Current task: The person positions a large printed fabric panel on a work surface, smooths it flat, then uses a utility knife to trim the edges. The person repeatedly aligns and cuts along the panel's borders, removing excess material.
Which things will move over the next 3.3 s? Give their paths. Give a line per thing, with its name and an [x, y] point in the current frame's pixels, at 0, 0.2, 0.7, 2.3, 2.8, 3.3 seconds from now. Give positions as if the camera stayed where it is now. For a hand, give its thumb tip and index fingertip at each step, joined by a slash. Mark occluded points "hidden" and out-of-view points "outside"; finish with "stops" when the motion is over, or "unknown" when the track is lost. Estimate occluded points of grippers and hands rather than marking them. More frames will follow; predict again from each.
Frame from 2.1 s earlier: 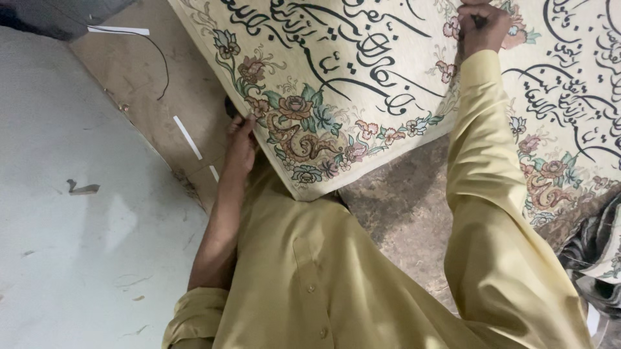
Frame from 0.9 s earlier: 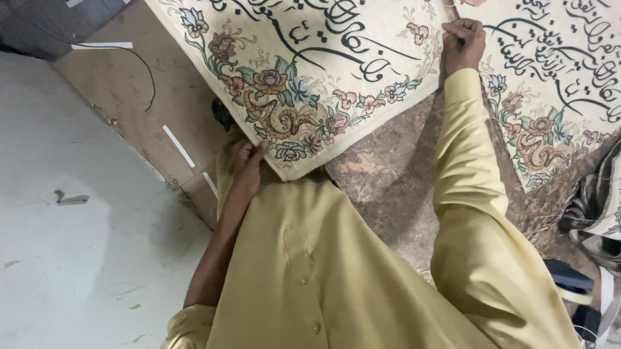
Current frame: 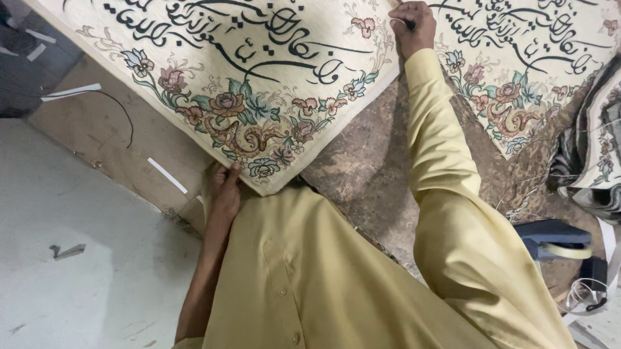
cream floral calligraphy fabric panel: [247, 34] [251, 36] [243, 39] [241, 29] [231, 23] [234, 37]
left hand: [239, 160]/[236, 151] [239, 163]/[239, 155] [236, 159]/[236, 151] [227, 168]/[226, 165] [224, 172]/[224, 167] [232, 169]/[231, 166]

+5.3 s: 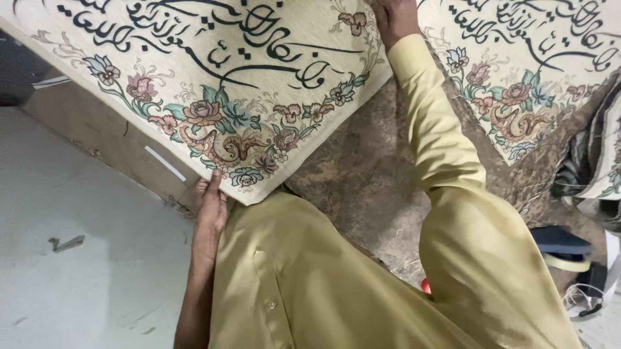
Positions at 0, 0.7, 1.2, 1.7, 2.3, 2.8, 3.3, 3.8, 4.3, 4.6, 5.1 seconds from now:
cream floral calligraphy fabric panel: [228, 39] [235, 47] [240, 54] [242, 58] [256, 70] [255, 69] [251, 63] [245, 50] [239, 27] [236, 20] outside
left hand: [218, 173]/[219, 170] [223, 173]/[224, 170] [226, 176]/[228, 172] [229, 178]/[230, 172] [242, 181]/[244, 173] [236, 178]/[242, 171] [233, 177]/[236, 169] [249, 184]/[247, 174] [248, 178]/[246, 166] [191, 150]/[187, 139] [42, 22]/[57, 32]

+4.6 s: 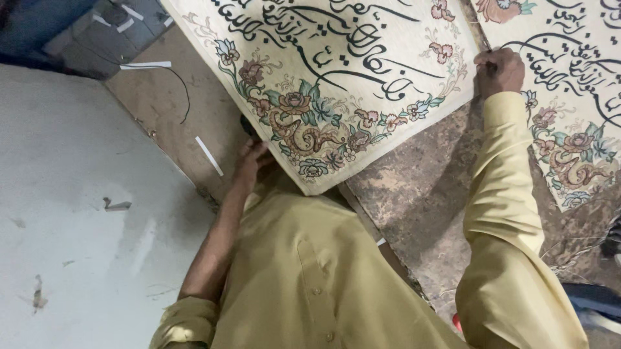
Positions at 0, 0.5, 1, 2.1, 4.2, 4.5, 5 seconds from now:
cream floral calligraphy fabric panel: [335, 37] [316, 5] [309, 8] [320, 23] [315, 17] [318, 12] [325, 18]
left hand: [265, 140]/[261, 131] [189, 11]/[196, 21] [203, 28]/[211, 25] [204, 60]/[213, 57] [206, 58]/[212, 55] [204, 55]/[211, 52] [204, 53]/[208, 50]
right hand: [483, 62]/[475, 60] [406, 31]/[412, 3] [388, 27]/outside unknown

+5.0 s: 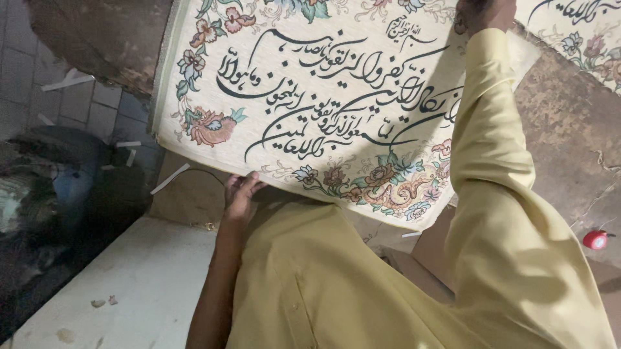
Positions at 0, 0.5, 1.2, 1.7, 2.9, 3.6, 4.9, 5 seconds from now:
cream floral calligraphy fabric panel: [335, 76] [340, 79] [343, 71] [324, 76] [348, 78] [343, 75] [334, 80] [337, 77]
left hand: [256, 171]/[254, 164] [236, 169]/[230, 161] [189, 50]/[185, 47] [168, 50]/[169, 44] [186, 43]/[179, 38] [249, 76]/[248, 54] [341, 161]/[320, 120] [351, 160]/[325, 118]

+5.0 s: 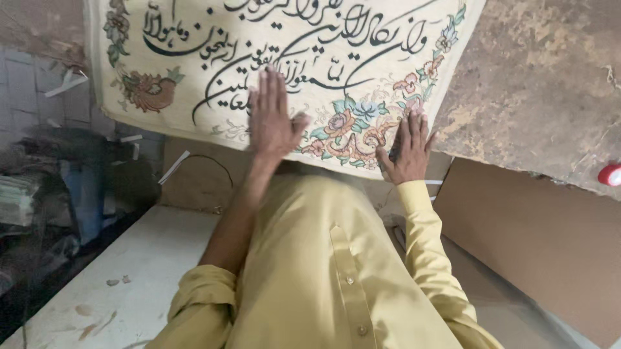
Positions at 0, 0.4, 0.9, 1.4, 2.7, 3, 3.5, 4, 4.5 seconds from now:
cream floral calligraphy fabric panel: [286, 24] [291, 26] [290, 25] [288, 27] [291, 31] [295, 31] [286, 31] [287, 36] [284, 36]
left hand: [313, 113]/[280, 71] [282, 106]/[264, 64] [278, 121]/[261, 77] [165, 93]/[131, 51] [297, 76]/[272, 23] [186, 24]/outside [422, 77]/[423, 36] [271, 10]/outside [366, 8]/outside
right hand: [377, 148]/[405, 118] [371, 114]/[400, 88] [375, 115]/[404, 90] [375, 114]/[404, 88] [389, 98]/[419, 73] [389, 99]/[420, 73] [409, 64]/[432, 37] [407, 69]/[436, 44] [402, 15]/outside

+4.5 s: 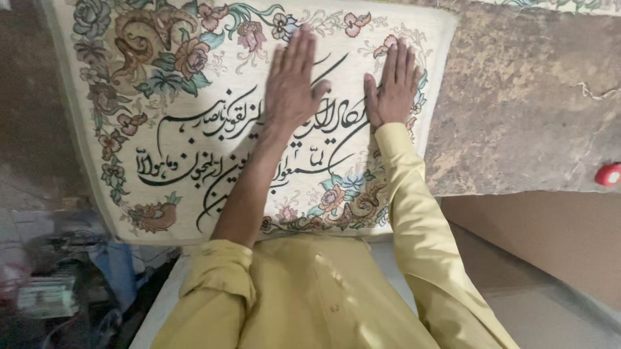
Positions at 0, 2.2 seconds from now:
left hand: [331, 79]/[310, 39] outside/[81, 1]

